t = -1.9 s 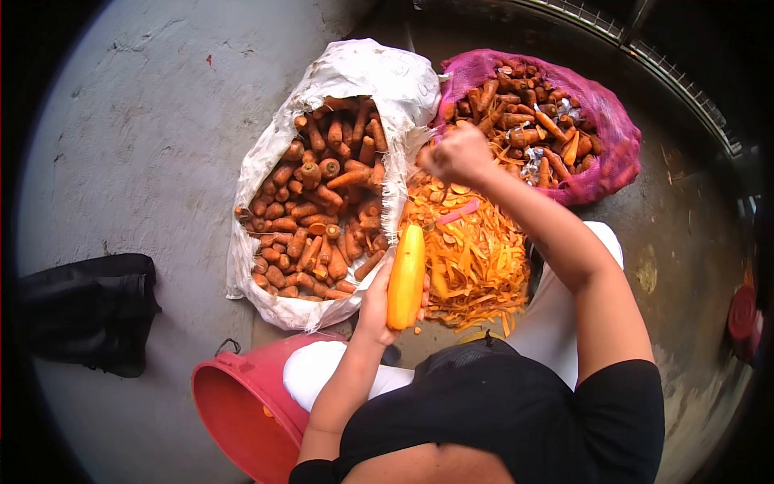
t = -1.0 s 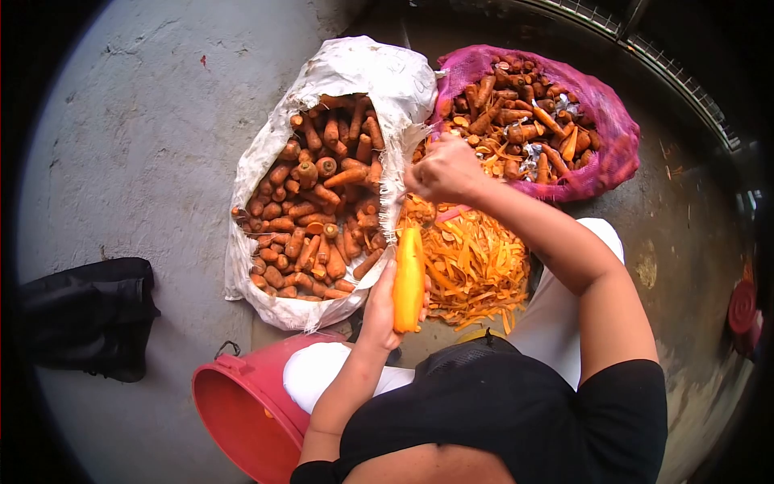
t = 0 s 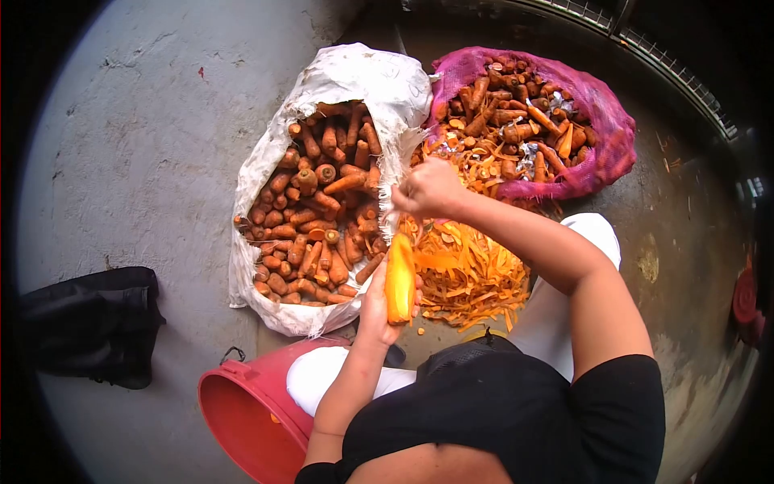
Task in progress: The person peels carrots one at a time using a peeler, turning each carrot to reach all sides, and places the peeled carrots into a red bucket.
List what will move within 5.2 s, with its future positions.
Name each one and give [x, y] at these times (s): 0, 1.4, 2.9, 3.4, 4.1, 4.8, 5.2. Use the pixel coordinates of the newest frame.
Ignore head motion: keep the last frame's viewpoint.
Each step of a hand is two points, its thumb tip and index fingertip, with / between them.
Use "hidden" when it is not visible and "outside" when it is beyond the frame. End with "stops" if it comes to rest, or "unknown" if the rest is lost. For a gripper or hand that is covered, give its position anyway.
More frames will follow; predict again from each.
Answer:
large peeled carrot: [400, 280] [390, 299] [387, 303] [386, 312] [396, 317] [390, 296] [408, 325]
metal vegetable peeler: [411, 224] [417, 261] [391, 330] [421, 227] [409, 242] [392, 338] [420, 236]
left hand: [382, 264]/[410, 268] [374, 287]/[399, 283] [368, 291]/[388, 282] [365, 300]/[393, 292] [375, 302]/[403, 298] [369, 291]/[397, 283] [381, 305]/[414, 307]
right hand: [396, 193]/[417, 202] [416, 231]/[432, 251] [374, 298]/[399, 303] [407, 203]/[428, 215] [393, 212]/[411, 223] [384, 309]/[409, 317] [403, 208]/[426, 212]

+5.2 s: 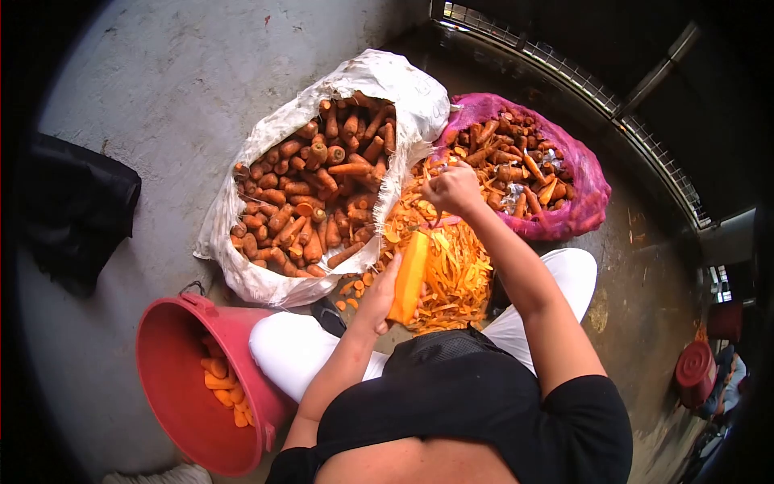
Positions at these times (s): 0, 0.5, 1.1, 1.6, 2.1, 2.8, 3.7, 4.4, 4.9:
large peeled carrot: [409, 278] [396, 263] [407, 272] [399, 258] [405, 268] [403, 273] [408, 273] [402, 270] [405, 276]
metal vegetable peeler: [429, 213] [412, 271] [439, 204] [406, 276] [449, 206] [423, 233] [420, 257] [411, 275] [463, 205]
left hand: [393, 252]/[417, 265] [381, 242]/[403, 244] [392, 249]/[419, 259] [383, 242]/[405, 246] [393, 243]/[418, 245] [392, 251]/[413, 252] [393, 250]/[415, 252] [389, 251]/[407, 251] [391, 254]/[413, 264]
right hand: [424, 185]/[440, 195] [414, 237]/[429, 252] [441, 179]/[453, 195] [404, 249]/[421, 262] [455, 181]/[465, 199] [425, 201]/[432, 218] [424, 221]/[434, 237] [414, 250]/[431, 261] [470, 173]/[478, 190]

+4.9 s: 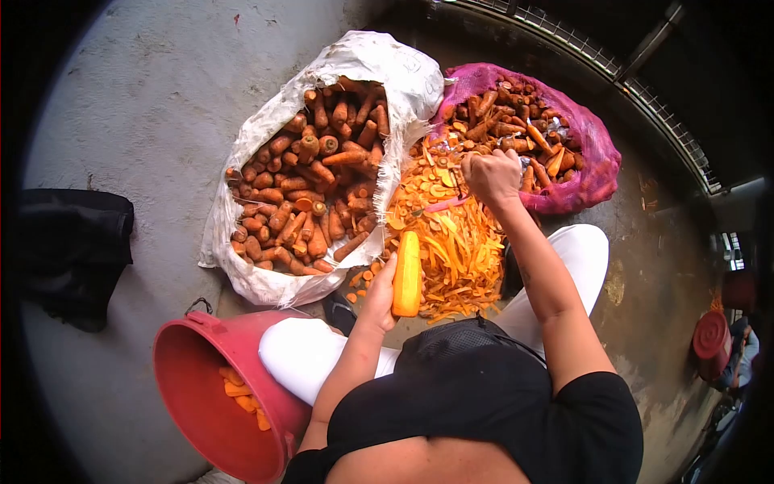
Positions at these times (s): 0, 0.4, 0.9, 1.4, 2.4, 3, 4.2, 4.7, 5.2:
large peeled carrot: [408, 275] [405, 272] [404, 269] [409, 280] [397, 255] [399, 275] [375, 229] [377, 227] [391, 252]
metal vegetable peeler: [466, 190] [416, 279] [455, 200] [420, 234] [412, 265] [463, 185] [439, 224] stops
pink-handled knife: [437, 207] [437, 207] [437, 207] [437, 207] [437, 207] [437, 207] [433, 195] [434, 214] [440, 255]
left hand: [390, 253]/[416, 260] [390, 248]/[411, 250] [385, 250]/[409, 254] [393, 255]/[415, 264] [381, 234]/[403, 233] [387, 251]/[410, 252] [357, 216]/[369, 219] [354, 219]/[373, 217] [369, 244]/[389, 247]
right hand: [469, 155]/[480, 172] [412, 250]/[431, 258] [460, 162]/[469, 185] [426, 197]/[444, 210] [403, 234]/[427, 241] [464, 168]/[478, 182] [440, 206]/[439, 197] [437, 195]/[426, 202] [423, 231]/[423, 235]

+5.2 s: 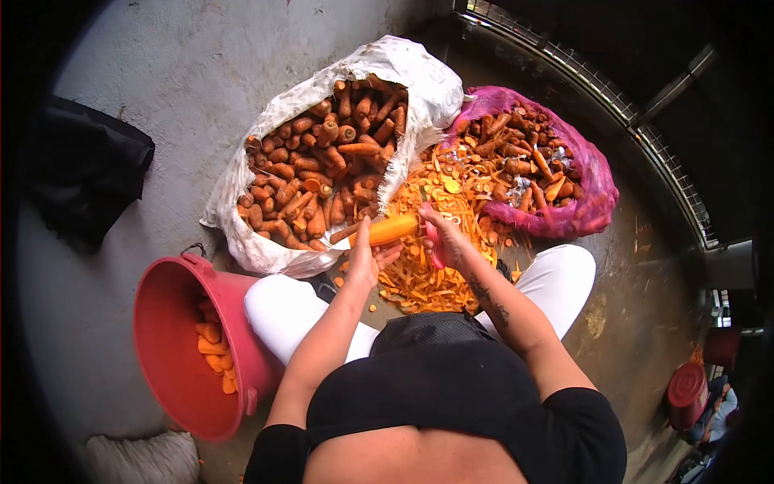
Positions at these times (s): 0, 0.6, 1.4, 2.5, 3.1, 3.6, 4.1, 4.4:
large peeled carrot: [387, 230] [403, 242] [381, 235] [374, 234] [377, 239] stops
pink-handled knife: [431, 232] [447, 214] [420, 240] [409, 234] stops
left hand: [368, 217]/[386, 228] [408, 273]/[409, 245] [367, 243]/[371, 227] [365, 234]/[370, 225] [370, 243]/[374, 229] [372, 247]/[376, 233] [374, 249]/[376, 231] [378, 252]/[376, 227]
right hand: [419, 214]/[418, 219] [426, 236]/[425, 209] [424, 243]/[418, 253] [417, 241]/[413, 253] [418, 240]/[415, 258] stops

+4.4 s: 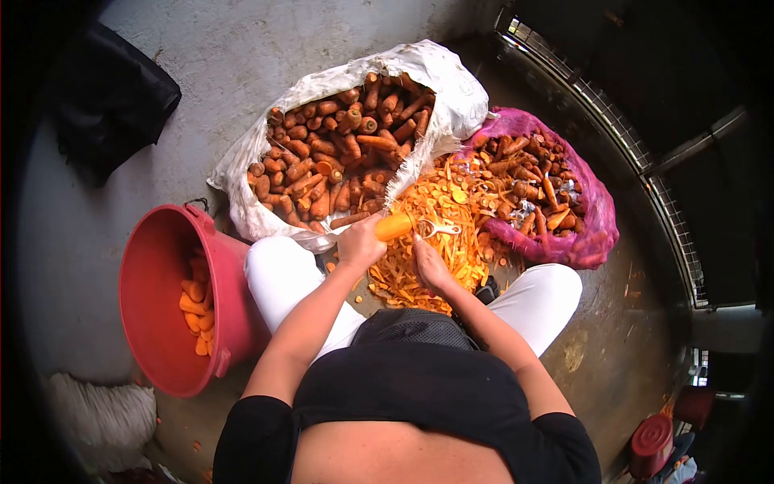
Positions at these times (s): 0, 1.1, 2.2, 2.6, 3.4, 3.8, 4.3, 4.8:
large peeled carrot: [382, 230] [371, 224] [375, 220] [211, 203] hidden hidden hidden hidden
unpeeled carrot: [350, 219] [350, 219] [350, 219] [350, 219] [350, 219] [350, 219] [353, 211] [365, 182]
pink-handled knife: [414, 232] [430, 234] [431, 243] [425, 242] [381, 212] [359, 203] [357, 196] [397, 160]
left hand: [378, 241]/[381, 217] [366, 247]/[378, 243] [384, 230]/[366, 207] [222, 182]/[189, 196] [302, 168]/[297, 158] [306, 174]/[297, 166] [301, 177]/[298, 167] [353, 195]/[352, 176]
right hand: [417, 234]/[414, 257] [431, 234]/[430, 248] [423, 250]/[428, 253] [420, 252]/[426, 253] [378, 222]/[386, 222] [361, 207]/[366, 207] [351, 204]/[360, 205] [390, 161]/[393, 178]

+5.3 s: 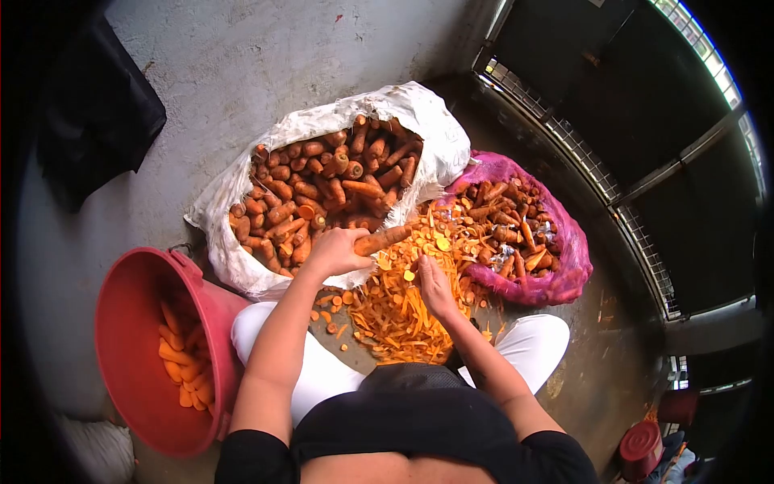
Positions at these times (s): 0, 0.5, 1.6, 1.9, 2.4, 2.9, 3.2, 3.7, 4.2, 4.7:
unpeeled carrot: [379, 241] [374, 236] [375, 236] [375, 237] [374, 236] [373, 245] [378, 238] [352, 222] [356, 226] [366, 227]
pink-handled knife: [421, 252] [411, 245] [408, 244] [407, 245] [407, 244] [402, 253] [407, 245] [410, 298] [423, 259] [424, 260]
left hand: [369, 264]/[366, 233] [365, 256]/[363, 227] [367, 255]/[366, 228] [368, 254]/[366, 228] [365, 253]/[365, 228] [363, 257]/[357, 239] [371, 251]/[365, 236] [369, 219]/[363, 224] [369, 210]/[367, 225] [372, 208]/[374, 221]
right hand: [423, 258]/[412, 269] [415, 249]/[407, 267] [412, 249]/[406, 264] [413, 248]/[405, 264] [412, 249]/[404, 263] [405, 257]/[396, 267] [412, 248]/[406, 262] [412, 299]/[421, 303] [422, 259]/[427, 251] [419, 280]/[428, 274]

